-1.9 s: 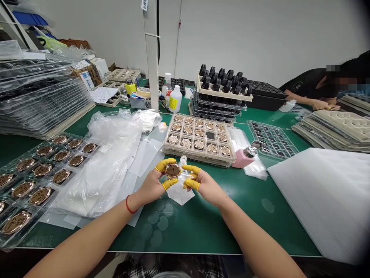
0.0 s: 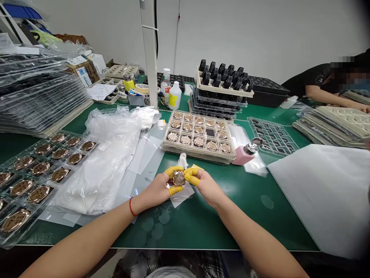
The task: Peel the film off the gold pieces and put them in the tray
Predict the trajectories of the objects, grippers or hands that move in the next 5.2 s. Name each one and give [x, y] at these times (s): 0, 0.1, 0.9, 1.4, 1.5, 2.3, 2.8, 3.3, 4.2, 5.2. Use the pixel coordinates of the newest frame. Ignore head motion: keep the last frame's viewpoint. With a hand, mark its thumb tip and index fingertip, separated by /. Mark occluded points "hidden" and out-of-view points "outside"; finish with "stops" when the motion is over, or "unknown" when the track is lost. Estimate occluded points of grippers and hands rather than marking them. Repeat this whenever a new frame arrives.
rose-gold watch piece: [179, 178] [179, 178] [177, 175] [177, 177] [177, 175] [213, 129] [212, 130] stops
rose-gold watch piece: [199, 130] [199, 130] [199, 130] [199, 130] [199, 130] [199, 130] [200, 130] [175, 178] [176, 175] [168, 166]
small white wiping cloth: [183, 161] [183, 161] [183, 161] [183, 161] [183, 161] [183, 161] [183, 161] [183, 161] [176, 173] [182, 160]
left hand: [184, 188]/[185, 171] [184, 188]/[185, 171] [183, 184]/[183, 169] [183, 184]/[184, 170] [183, 183]/[183, 169] [182, 179]/[181, 165] [180, 175]/[178, 163] [183, 186]/[181, 167] [185, 185]/[184, 172] [178, 171]/[174, 160]
right hand: [184, 177]/[187, 181] [184, 178]/[186, 181] [193, 170]/[192, 173] [188, 172]/[187, 173] [192, 167]/[191, 167] [213, 125]/[210, 125] [199, 129]/[201, 126] [185, 157]/[184, 158] [179, 174]/[176, 176] [184, 178]/[183, 181]

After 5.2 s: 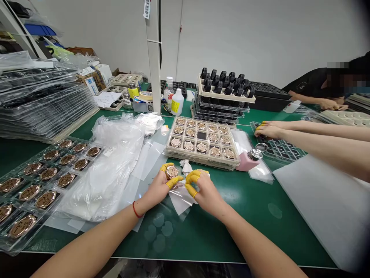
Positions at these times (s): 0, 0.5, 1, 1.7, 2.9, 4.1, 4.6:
rose-gold watch piece: [172, 172] [181, 182] [181, 183] [180, 181] [180, 183] [182, 186] [196, 152]
left hand: [181, 177]/[177, 166] [188, 192]/[186, 174] [188, 192]/[187, 175] [189, 190]/[186, 176] [190, 191]/[188, 178] [185, 183]/[189, 175] [176, 175]/[188, 174]
right hand: [187, 184]/[187, 187] [185, 179]/[183, 182] [184, 180]/[185, 184] [197, 176]/[194, 177] [193, 187]/[188, 189] [183, 185]/[182, 176] [196, 150]/[195, 145]

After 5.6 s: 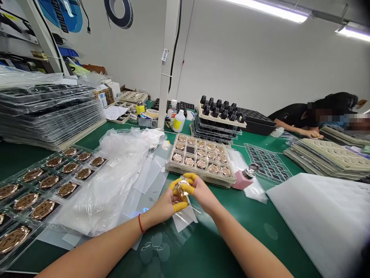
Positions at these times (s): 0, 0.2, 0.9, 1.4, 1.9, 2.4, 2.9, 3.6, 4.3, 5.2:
rose-gold watch piece: [182, 188] [182, 196] [183, 196] [182, 195] [167, 177] [170, 178] [175, 183] [178, 189] [184, 198] [184, 197]
small white wiping cloth: [186, 181] [186, 181] [182, 194] [181, 196] [177, 214] [171, 180] stops
clear plastic film sheet: [163, 242] [163, 242] [163, 242] [163, 242] [183, 208] [178, 222] [175, 227] [177, 225] [177, 234] [177, 234]
left hand: [188, 203]/[185, 181] [188, 206]/[186, 187] [191, 206]/[189, 190] [191, 207]/[189, 192] [173, 179]/[172, 175] [176, 183]/[170, 171] [182, 191]/[177, 175] [184, 197]/[181, 183] [188, 209]/[189, 190] [189, 207]/[187, 189]
right hand: [181, 183]/[182, 176] [186, 181]/[185, 180] [187, 196]/[184, 197] [188, 195]/[185, 198] [198, 208]/[191, 207] [195, 218]/[186, 209] [191, 197]/[185, 188] [194, 193]/[195, 196] [189, 195]/[188, 198] [191, 191]/[190, 191]

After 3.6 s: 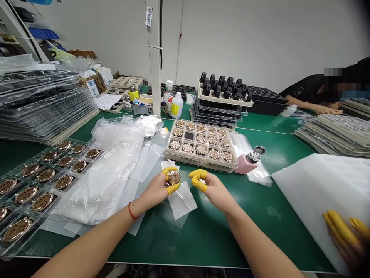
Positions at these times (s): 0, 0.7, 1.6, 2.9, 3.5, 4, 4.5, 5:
rose-gold watch piece: [174, 178] [180, 187] [181, 186] [180, 184] [181, 186] [198, 131] [193, 133] [189, 136]
rose-gold watch piece: [177, 133] [177, 133] [177, 133] [177, 133] [177, 133] [177, 133] [178, 133] [174, 160]
clear plastic film sheet: [175, 212] [176, 221] stops
small white card with yellow edge: [203, 176] [203, 176] hidden [196, 173] [200, 175] stops
left hand: [180, 186]/[178, 171] [185, 197]/[187, 178] [186, 196]/[184, 178] [187, 193]/[184, 179] [190, 197]/[186, 175] [186, 197]/[187, 187] [182, 200]/[190, 189] [183, 190]/[180, 172]
right hand: [191, 181]/[192, 184] [184, 184]/[184, 187] [189, 179]/[188, 179] [199, 174]/[197, 167] [182, 187]/[181, 174] [198, 129]/[196, 127] [176, 132]/[179, 133] [175, 156]/[177, 146]

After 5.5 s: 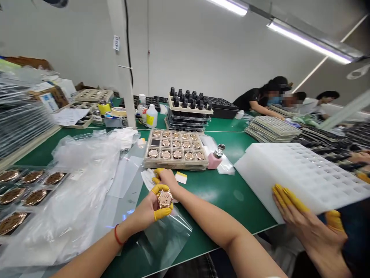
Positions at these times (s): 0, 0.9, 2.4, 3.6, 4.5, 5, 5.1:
rose-gold watch piece: [165, 199] [161, 192] [155, 186] [163, 193] stops
small white wiping cloth: [149, 178] [166, 205] [168, 184] stops
clear plastic film sheet: [165, 239] [165, 239] [162, 213] [165, 224] stops
left hand: [172, 209]/[169, 190] [169, 201]/[167, 186] [163, 192]/[159, 178] [169, 200]/[166, 185] [170, 195]/[169, 183] [172, 198]/[171, 187] [171, 197]/[170, 187]
right hand: [156, 178]/[154, 177] [164, 195]/[160, 200] [174, 181]/[176, 183] [172, 186]/[172, 185] [169, 187]/[169, 190] [171, 191]/[163, 194] [172, 193]/[165, 197]

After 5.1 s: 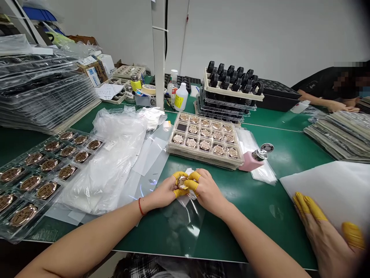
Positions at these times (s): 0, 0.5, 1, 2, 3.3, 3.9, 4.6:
rose-gold watch piece: [183, 183] [181, 180] [183, 183] [184, 183] [184, 118] [182, 126] [182, 126]
rose-gold watch piece: [184, 118] [184, 118] [184, 118] [184, 118] hidden [182, 179] [180, 184]
small white wiping cloth: [189, 172] [189, 172] [189, 172] [189, 172] [189, 172] [186, 175] [183, 179]
left hand: [192, 190]/[192, 178] [190, 188]/[189, 176] [191, 192]/[191, 179] [191, 193]/[191, 178] [187, 189]/[188, 176] [188, 191]/[188, 170] [191, 194]/[191, 177]
right hand: [192, 185]/[184, 187] [191, 184]/[193, 189] [193, 178]/[193, 183] [205, 171]/[203, 171] [181, 115]/[183, 116] [180, 176]/[180, 168] [186, 184]/[184, 184]

